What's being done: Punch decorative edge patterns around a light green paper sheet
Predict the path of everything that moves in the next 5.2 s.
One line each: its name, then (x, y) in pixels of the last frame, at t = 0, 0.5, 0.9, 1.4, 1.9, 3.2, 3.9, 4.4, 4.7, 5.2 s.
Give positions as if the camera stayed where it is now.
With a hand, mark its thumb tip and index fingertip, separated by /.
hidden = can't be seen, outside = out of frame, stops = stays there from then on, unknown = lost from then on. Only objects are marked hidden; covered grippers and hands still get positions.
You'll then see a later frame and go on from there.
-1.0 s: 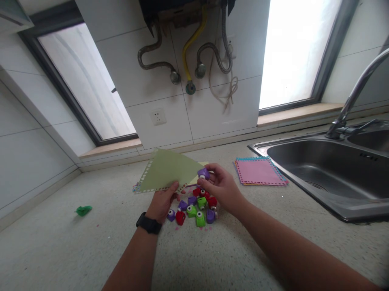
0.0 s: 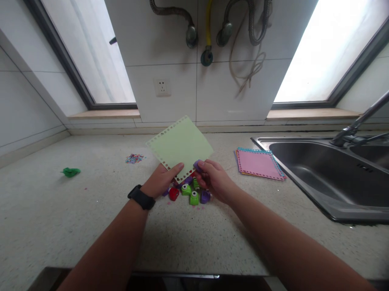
light green paper sheet: (181, 147) (182, 147) (181, 148) (181, 148) (180, 147) (180, 147) (177, 146) (167, 141) (168, 143) (171, 143)
purple craft punch: (198, 166) (199, 164) (198, 164) (197, 164) (197, 164) (198, 164) (205, 160) (196, 171) (185, 195) (181, 212)
left hand: (185, 165)/(187, 163) (184, 165)/(187, 167) (186, 165)/(188, 167) (186, 165)/(189, 166) (186, 165)/(189, 166) (186, 166)/(188, 170) (183, 164)/(186, 163) (172, 156)/(177, 152) stops
right hand: (197, 162)/(201, 171) (197, 162)/(202, 170) (196, 163)/(199, 169) (195, 163)/(199, 170) (195, 162)/(199, 170) (196, 161)/(198, 169) (205, 155)/(204, 164) (191, 175)/(188, 170) (184, 204)/(180, 191) (177, 214)/(177, 211)

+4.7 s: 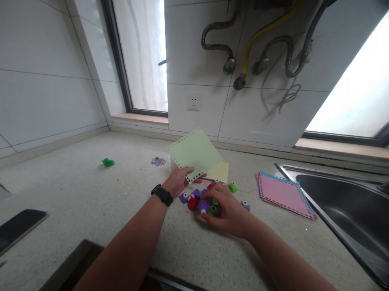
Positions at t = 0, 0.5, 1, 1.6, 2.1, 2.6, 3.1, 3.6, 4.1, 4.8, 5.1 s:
light green paper sheet: (196, 154) (199, 155) (190, 151) (192, 153) (197, 154) (201, 157) (196, 158) (195, 156) (198, 156) (205, 158) (207, 160)
purple craft punch: (204, 208) (198, 224) stops
green craft punch: (233, 188) (233, 188) (233, 188) (233, 190) (241, 177) (251, 167) (253, 173) (246, 176) (243, 177) (236, 176) (232, 178)
left hand: (196, 169)/(200, 163) (197, 169)/(200, 164) (191, 164)/(191, 159) (193, 166)/(193, 163) (198, 167)/(197, 160) (201, 171)/(200, 163) (201, 169)/(197, 162) (200, 168)/(195, 159) (202, 170)/(198, 161) (206, 174)/(205, 172) (209, 176)/(208, 175)
right hand: (205, 216)/(202, 203) (198, 225)/(198, 222) (236, 177)/(235, 176) (231, 192)/(230, 190) (237, 179)/(235, 177) (245, 172)/(250, 165) (240, 180)/(247, 168) (235, 183)/(240, 173) (231, 184)/(238, 175) (232, 176)/(231, 183) (229, 176)/(231, 188)

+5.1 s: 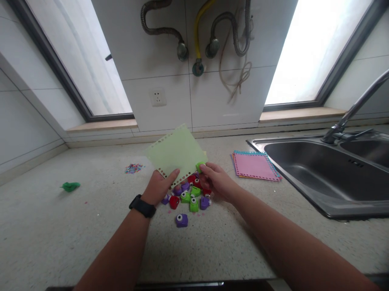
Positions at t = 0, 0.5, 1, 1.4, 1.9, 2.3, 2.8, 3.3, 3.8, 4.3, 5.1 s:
green craft punch: (200, 167) (196, 170) (194, 173) (193, 174) (193, 174) (193, 174) (193, 173) (195, 172) (202, 165) hidden hidden
left hand: (181, 170)/(182, 169) (181, 171)/(182, 173) (181, 171)/(183, 175) (182, 170)/(185, 169) (182, 171)/(184, 170) (183, 172)/(183, 170) (182, 171)/(185, 171) (184, 175)/(185, 176) (180, 171)/(183, 170) (175, 169)/(181, 164) (172, 168)/(176, 161)
right hand: (199, 165)/(204, 175) (195, 168)/(204, 179) (194, 169)/(204, 179) (193, 170)/(202, 179) (192, 170)/(202, 179) (192, 170)/(202, 179) (192, 170)/(203, 179) (193, 169)/(201, 177) (203, 160)/(204, 169) (210, 160)/(213, 169) (212, 170)/(218, 175)

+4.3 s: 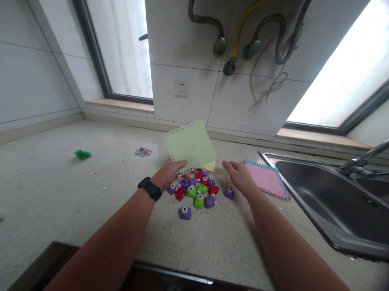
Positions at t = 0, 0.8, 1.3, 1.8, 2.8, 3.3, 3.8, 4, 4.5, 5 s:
light green paper sheet: (190, 147) (188, 146) (187, 144) (188, 145) (183, 142) (180, 142) (180, 141) (181, 141) (182, 140) (189, 144)
red craft punch: (199, 175) (199, 175) (199, 175) (199, 175) (222, 156) (226, 155) (224, 156) (223, 156) (221, 158) (218, 162)
left hand: (190, 162)/(195, 159) (187, 160)/(191, 154) (185, 159)/(190, 154) (187, 158)/(190, 153) (189, 158)/(186, 149) (189, 157)/(186, 151) (189, 158)/(186, 152) (190, 158)/(187, 151) (190, 158)/(186, 151) (193, 162)/(193, 158)
right hand: (224, 162)/(223, 171) (222, 172)/(226, 178) (212, 172)/(211, 168) (201, 179)/(196, 171) (218, 161)/(222, 152) (222, 163)/(226, 151) (220, 163)/(224, 151) (220, 162)/(222, 152) (218, 163)/(218, 154) (219, 159)/(217, 161)

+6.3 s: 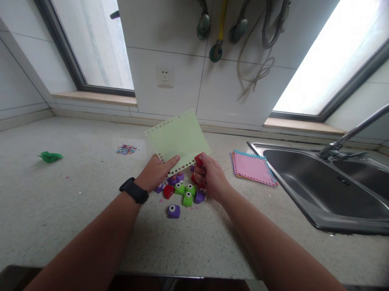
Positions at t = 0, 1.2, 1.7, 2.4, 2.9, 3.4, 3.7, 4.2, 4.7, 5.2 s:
light green paper sheet: (179, 142) (178, 141) (179, 142) (180, 143) (178, 142) (175, 138) (172, 137) stops
red craft punch: (199, 159) (197, 160) (198, 160) (198, 160) (199, 159) (209, 157) (201, 161) (188, 175) (189, 179) (189, 179)
left hand: (182, 157)/(183, 155) (183, 158)/(184, 160) (183, 158)/(184, 157) (182, 157)/(185, 157) (182, 157)/(184, 159) (177, 154)/(179, 153) (174, 152)/(178, 152) stops
right hand: (201, 152)/(201, 165) (198, 154)/(201, 166) (197, 154)/(201, 165) (198, 154)/(201, 165) (199, 152)/(200, 164) (211, 149)/(206, 157) (195, 163)/(196, 162) (185, 180)/(184, 172) (191, 167)/(193, 173) (200, 158)/(198, 164)

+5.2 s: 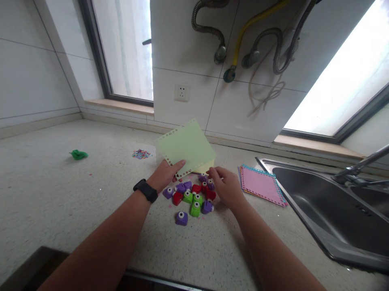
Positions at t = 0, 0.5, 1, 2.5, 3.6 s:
light green paper sheet: (185, 148) (194, 160) (197, 155) (178, 141) (179, 146)
purple craft punch: (188, 184) (188, 184) (188, 184) (189, 186) (236, 159)
left hand: (186, 161)/(188, 161) (188, 168)/(191, 164) (191, 170)/(191, 175) (177, 154)/(177, 147) (184, 160)/(180, 150)
right hand: (210, 169)/(207, 175) (213, 167)/(211, 169) (216, 166)/(214, 167) (191, 183)/(190, 177) (230, 166)/(235, 154)

